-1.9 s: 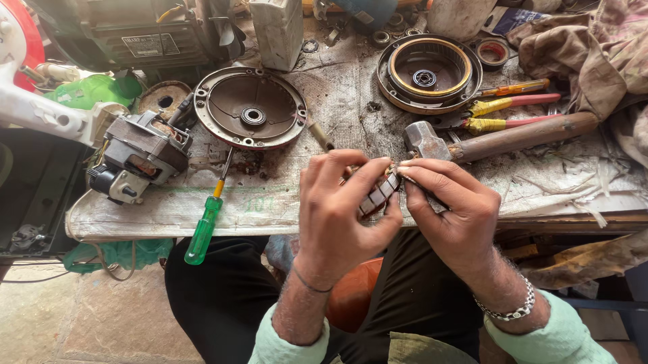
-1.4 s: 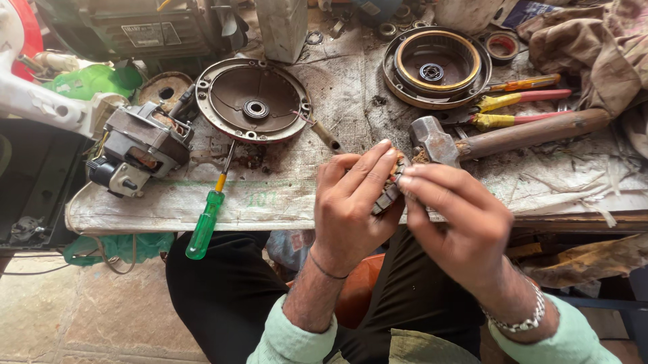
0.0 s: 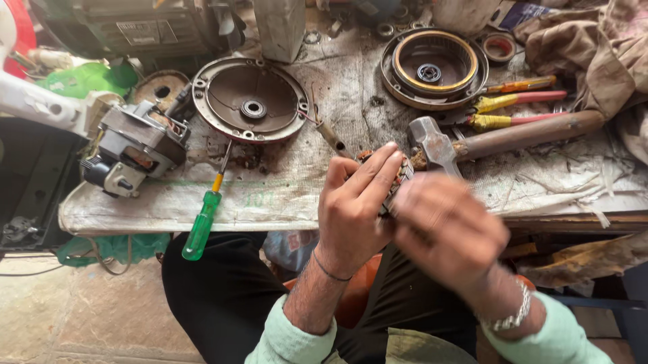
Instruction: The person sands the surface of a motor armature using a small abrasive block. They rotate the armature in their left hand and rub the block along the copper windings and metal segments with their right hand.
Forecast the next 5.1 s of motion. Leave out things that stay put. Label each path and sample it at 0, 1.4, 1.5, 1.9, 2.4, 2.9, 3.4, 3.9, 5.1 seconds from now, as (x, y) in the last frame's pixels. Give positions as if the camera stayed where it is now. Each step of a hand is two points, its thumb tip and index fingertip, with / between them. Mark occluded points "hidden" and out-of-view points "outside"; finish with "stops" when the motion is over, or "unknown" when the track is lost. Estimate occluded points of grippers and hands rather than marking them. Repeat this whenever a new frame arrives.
left hand: (394, 203)/(397, 153) (402, 200)/(400, 152) (403, 196)/(400, 153) (403, 199)/(398, 153) (401, 195)/(399, 151) (400, 195)/(400, 153) (399, 197)/(399, 155) (397, 197)/(398, 154) (399, 190)/(394, 153)
right hand: (404, 208)/(405, 196) (417, 197)/(416, 184) (420, 193)/(417, 181) (416, 197)/(410, 184) (414, 192)/(411, 180) (421, 191)/(413, 176) (422, 195)/(409, 185) (424, 192)/(413, 183) (419, 184)/(410, 174)

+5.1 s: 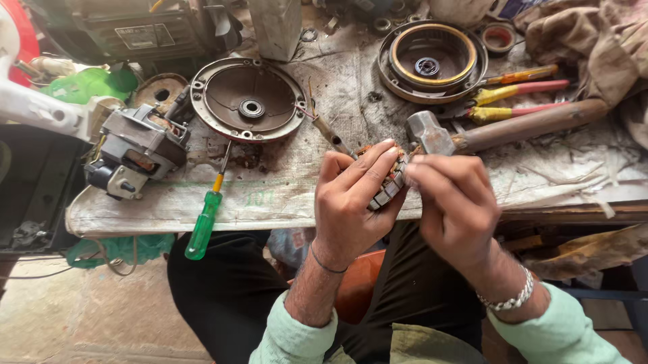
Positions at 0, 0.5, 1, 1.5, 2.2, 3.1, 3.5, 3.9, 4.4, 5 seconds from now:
motor armature with copper windings: (383, 178) (384, 177) (383, 178) (382, 178) (383, 180) (386, 184) (384, 183) (380, 181) (354, 170) (365, 179)
reddish-brown abrasive block: hidden hidden (424, 190) hidden hidden (429, 181) (431, 181) (442, 168) (453, 175) (458, 167)
left hand: (399, 185)/(394, 149) (398, 190)/(395, 148) (400, 185)/(393, 148) (398, 187)/(394, 148) (399, 190)/(399, 154) (406, 188)/(398, 153) (409, 191)/(401, 157) (403, 191)/(391, 156) (356, 190)/(350, 145) (387, 185)/(364, 154)
right hand: (419, 179)/(410, 169) (421, 193)/(403, 182) (427, 180)/(414, 171) (427, 180)/(413, 172) (422, 182)/(408, 179) (430, 167)/(420, 155) (426, 170)/(422, 161) (418, 192)/(424, 147) (455, 186)/(448, 134) (452, 185)/(457, 130)

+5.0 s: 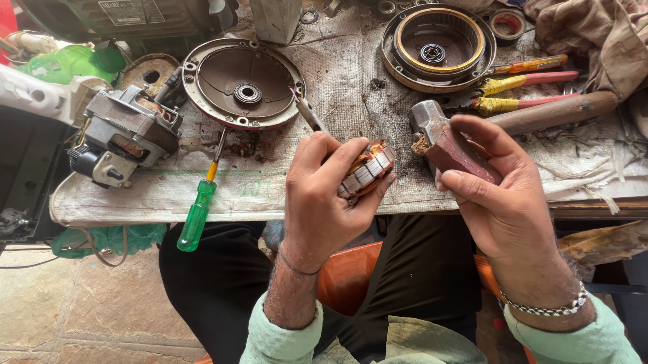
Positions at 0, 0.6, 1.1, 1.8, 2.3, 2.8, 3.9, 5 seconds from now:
motor armature with copper windings: (364, 170) (379, 170) (377, 169) (380, 172) (383, 173) (390, 173) (394, 166) (393, 166)
reddish-brown abrasive block: (461, 160) (461, 167) (455, 173) (456, 170) (429, 176) (407, 191) hidden hidden
left hand: (388, 177)/(365, 144) (402, 182)/(384, 142) (397, 180)/(383, 141) (408, 180)/(387, 132) (410, 184)/(394, 139) (403, 189)/(398, 141) (418, 181)/(399, 137) (405, 181)/(398, 133)
right hand: (454, 177)/(461, 121) (459, 169)/(459, 144) (466, 157)/(450, 149) (445, 167)/(463, 166) (424, 170)/(426, 162) (421, 193)/(417, 182) (431, 201)/(409, 188) (445, 192)/(420, 171)

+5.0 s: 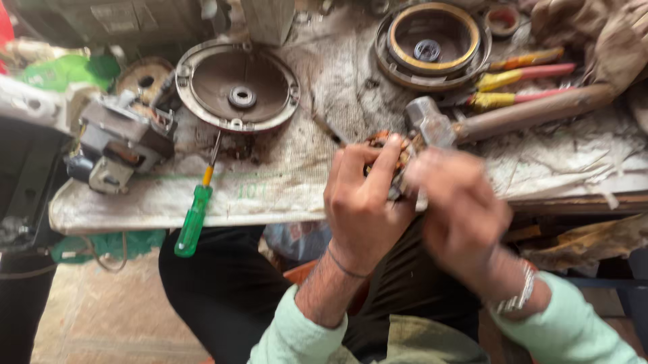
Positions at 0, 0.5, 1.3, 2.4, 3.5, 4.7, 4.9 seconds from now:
reddish-brown abrasive block: hidden (425, 164) hidden hidden hidden hidden (399, 207)
right hand: (444, 190)/(417, 169) (434, 165)/(415, 147) (437, 175)/(419, 165) (411, 191)/(400, 184) (430, 169)/(417, 159) (436, 193)/(413, 181) (414, 188)/(399, 183)

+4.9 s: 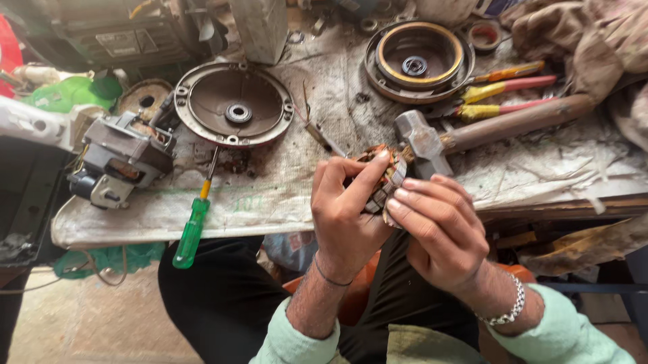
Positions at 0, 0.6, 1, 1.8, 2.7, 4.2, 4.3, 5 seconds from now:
right hand: (407, 198)/(392, 193) (428, 191)/(408, 183) (432, 199)/(406, 190) (424, 198)/(403, 189) (426, 195)/(404, 187) (416, 201)/(393, 200) (421, 201)/(398, 197) (422, 187)/(403, 182)

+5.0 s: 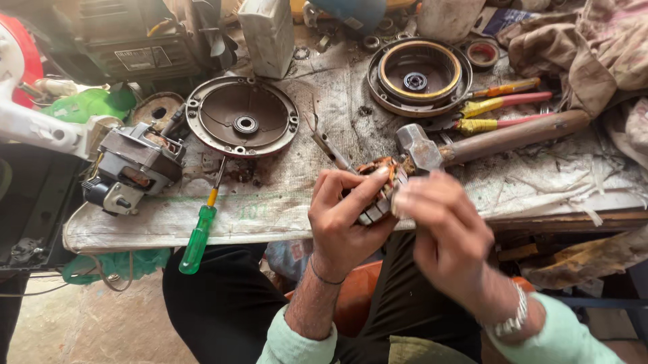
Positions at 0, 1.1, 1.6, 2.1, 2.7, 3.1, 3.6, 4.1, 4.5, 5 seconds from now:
reddish-brown abrasive block: hidden (406, 209) hidden hidden hidden hidden hidden (417, 189) hidden hidden
right hand: (423, 198)/(404, 193) (419, 204)/(404, 194) (424, 190)/(410, 179) (424, 191)/(407, 179) (413, 204)/(393, 195) (423, 194)/(406, 184) (426, 189)/(411, 179) (428, 188)/(410, 173) (423, 194)/(407, 189) (426, 186)/(412, 179)

